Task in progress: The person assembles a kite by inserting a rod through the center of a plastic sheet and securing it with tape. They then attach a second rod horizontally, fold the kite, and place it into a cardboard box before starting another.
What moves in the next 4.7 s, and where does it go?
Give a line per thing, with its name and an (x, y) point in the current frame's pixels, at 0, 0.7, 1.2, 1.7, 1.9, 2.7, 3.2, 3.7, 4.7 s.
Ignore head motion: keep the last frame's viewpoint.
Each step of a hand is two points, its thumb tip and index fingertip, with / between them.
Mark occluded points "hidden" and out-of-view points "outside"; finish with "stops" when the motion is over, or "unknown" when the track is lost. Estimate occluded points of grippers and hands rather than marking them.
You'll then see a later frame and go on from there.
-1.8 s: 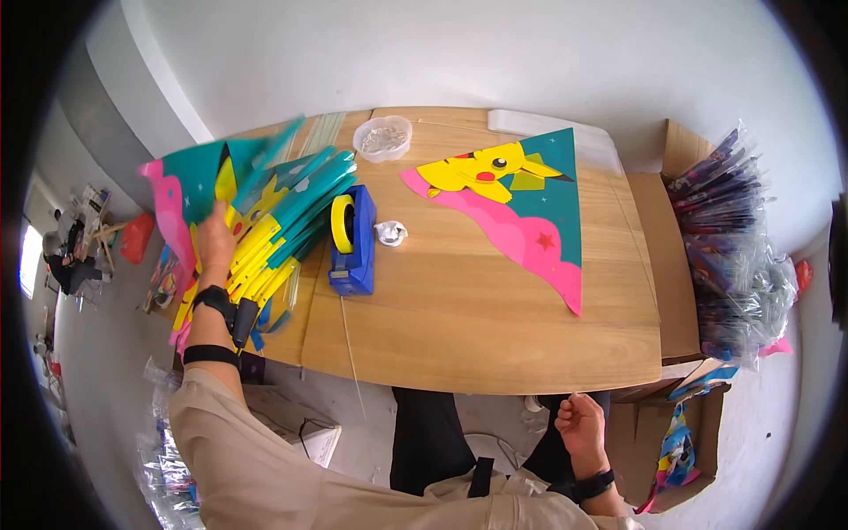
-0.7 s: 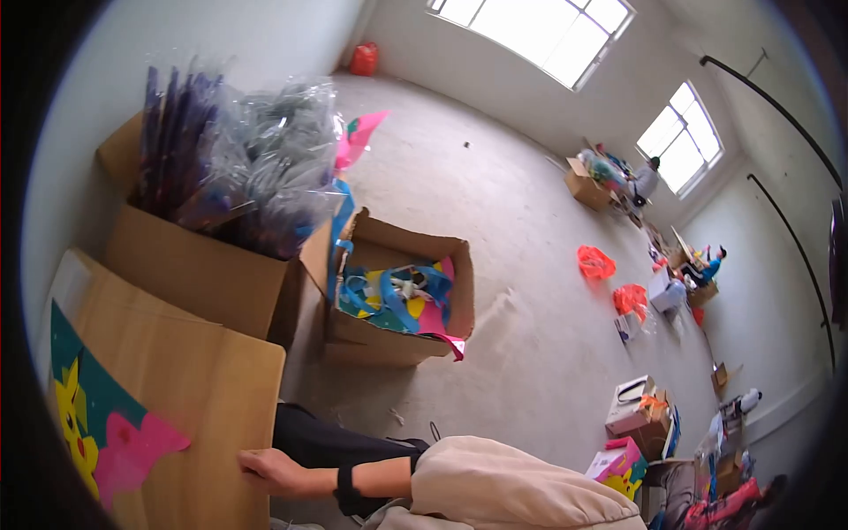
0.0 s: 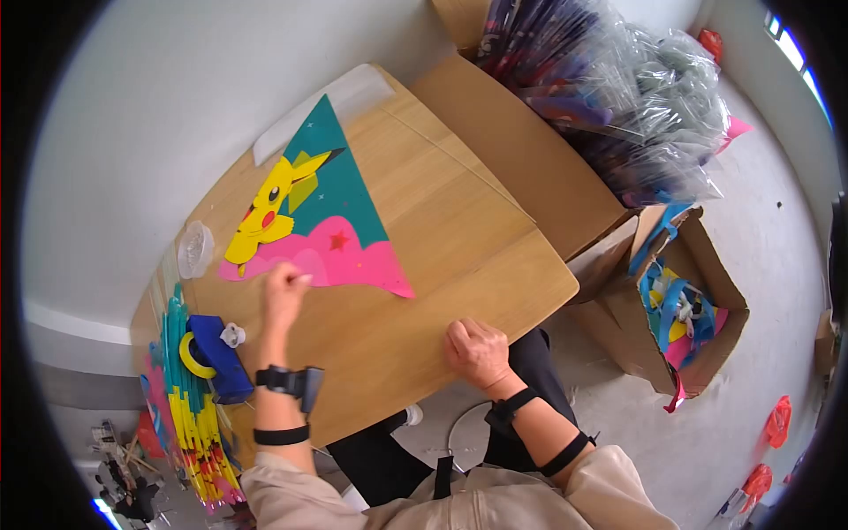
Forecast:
Pikachu plastic kite sheet: (311, 219) (310, 203) (318, 210) (348, 271) (371, 288) (401, 304) (391, 333) (398, 328) (377, 332)
left hand: (305, 280)/(295, 281) (354, 253)/(351, 254) (293, 227)/(289, 224) (421, 368)/(414, 363) (403, 372)/(396, 367) (404, 356)/(386, 332) (296, 255)/(284, 246) (468, 289)/(472, 250) (339, 334)/(333, 300)
right hand: (450, 335)/(458, 339) (416, 324)/(414, 287) (399, 329)/(398, 284) (422, 342)/(411, 348) (430, 372)/(430, 380) (447, 389)/(443, 381) (451, 439)/(445, 437) (453, 344)/(477, 303) (404, 430)/(380, 380)

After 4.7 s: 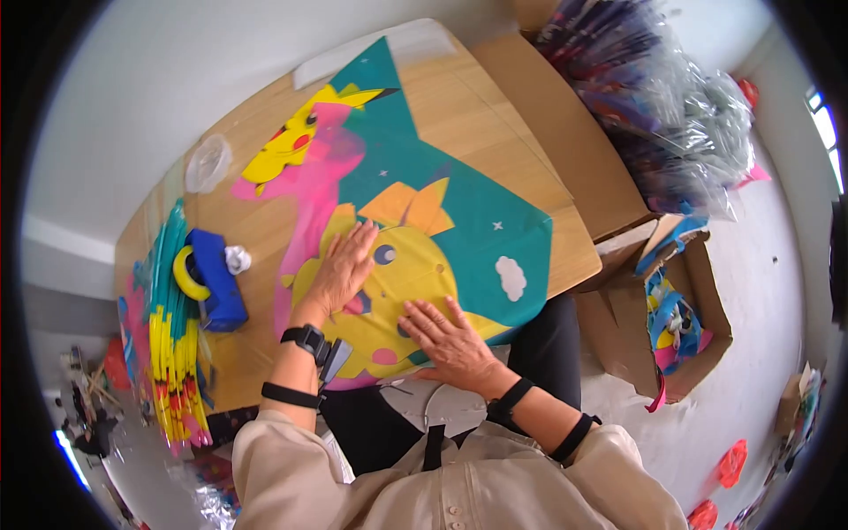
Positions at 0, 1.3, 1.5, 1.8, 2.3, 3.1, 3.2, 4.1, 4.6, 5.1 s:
Pikachu plastic kite sheet: (404, 272) (389, 274) (389, 277) (394, 279) (392, 281) stops
thin white rod: (508, 140) (508, 140) (508, 140) (508, 140) (512, 133) (421, 222) (438, 254) (444, 281) (434, 284) (436, 281)
thin white rod: hidden (262, 389) (252, 373) stops
left hand: (368, 265)/(368, 229) (256, 373)/(243, 345) (291, 348)/(271, 321) (351, 340)/(326, 303) unknown
right hand: (417, 379)/(404, 320) (472, 287)/(499, 243) (472, 281)/(504, 237) (514, 256)/(541, 217) (564, 180)/(567, 181) (432, 375)/(435, 371) (453, 351)/(456, 345) (497, 277)/(516, 245) (494, 277)/(516, 245) unknown

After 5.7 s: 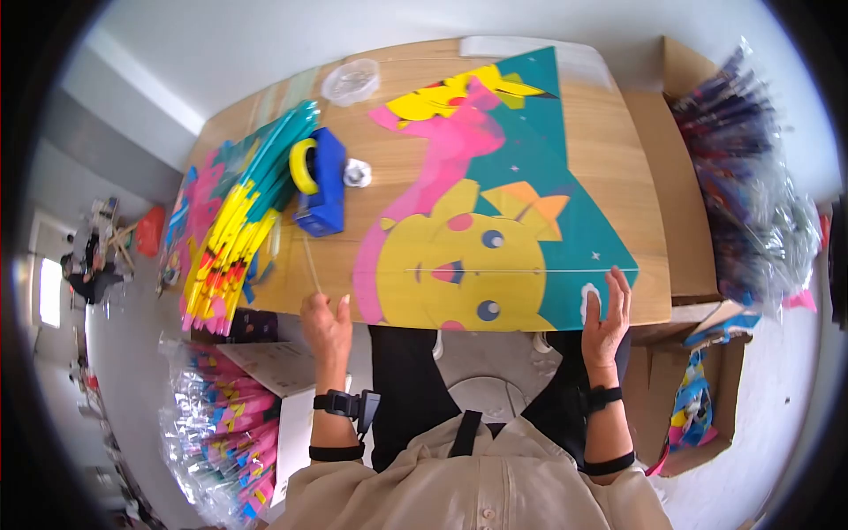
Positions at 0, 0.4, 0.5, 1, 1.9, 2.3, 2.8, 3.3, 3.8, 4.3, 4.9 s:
thin white rod: (313, 269) (322, 292) (321, 309) (336, 339) (337, 336) (335, 348) (326, 350) (323, 294) (321, 283) stops
long strip of clear tape: hidden hidden hidden hidden (308, 202) (291, 296) (320, 346) stops
left hand: (349, 301)/(336, 299) (343, 349)/(345, 361) (355, 386)/(356, 399) (342, 427)/(343, 430) (303, 202)/(302, 204) (300, 348)/(296, 352) (342, 468)/(342, 469) (332, 467)/(333, 466) (340, 468)/(339, 467) stops
right hand: (590, 295)/(604, 275) (381, 343)/(384, 341) (349, 350)/(353, 355) (336, 378)/(337, 387) (340, 375)/(343, 386) (336, 376)/(338, 385) (328, 368)/(332, 377) (320, 269)/(322, 279) (309, 225)/(311, 227) (304, 228)/(308, 237) (307, 224)/(308, 224)

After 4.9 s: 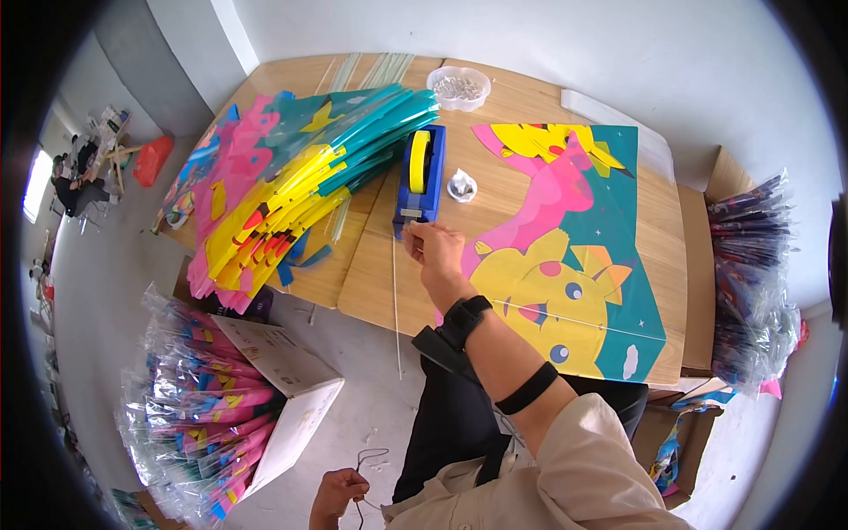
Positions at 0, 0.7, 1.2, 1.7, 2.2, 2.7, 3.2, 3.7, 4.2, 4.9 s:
long strip of clear tape: (391, 358) (462, 386) (602, 368) (604, 332) (604, 329) (597, 328) (591, 326) (589, 326) (591, 325) (603, 325)
left hand: (367, 487)/(364, 486) (353, 476)/(353, 474) (469, 379)/(467, 377) (487, 301)/(486, 304) (489, 295)/(488, 299) (488, 296)/(486, 292) (488, 295)/(483, 294) (486, 298)/(480, 295) (480, 293)/(475, 283) (579, 356)/(587, 313)
right hand: (411, 223)/(412, 224) (567, 275)/(575, 279) (678, 362)/(681, 366) (670, 343)/(672, 345) stops

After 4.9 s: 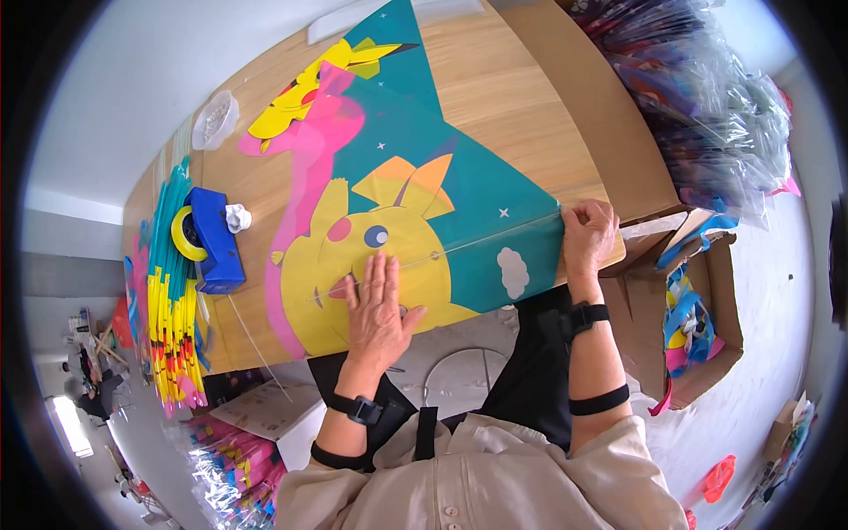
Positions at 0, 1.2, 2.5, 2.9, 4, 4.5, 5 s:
left hand: (418, 308)/(390, 258) (557, 241)/(558, 201) (571, 204)/(564, 201) (524, 256)/(531, 213) (431, 313)/(405, 265) (193, 294)/(193, 292) (197, 275)/(195, 279)
right hand: (567, 211)/(573, 216) (574, 216)/(578, 216) (574, 204)/(569, 215) (568, 202)/(570, 218) (447, 305)/(450, 254) stops

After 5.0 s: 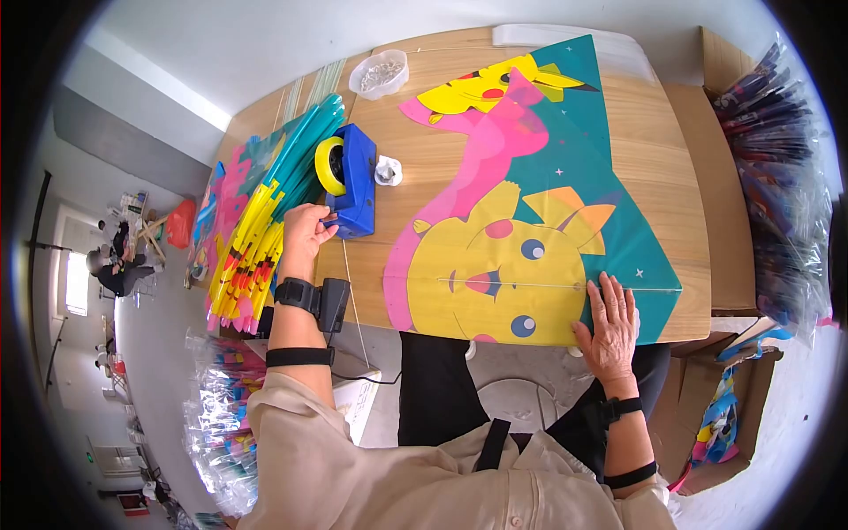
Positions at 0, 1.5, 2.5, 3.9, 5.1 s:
left hand: (326, 207)/(323, 209) (378, 243)/(377, 247) (575, 290)/(573, 288) (545, 338)/(545, 290) (507, 316)/(529, 305)

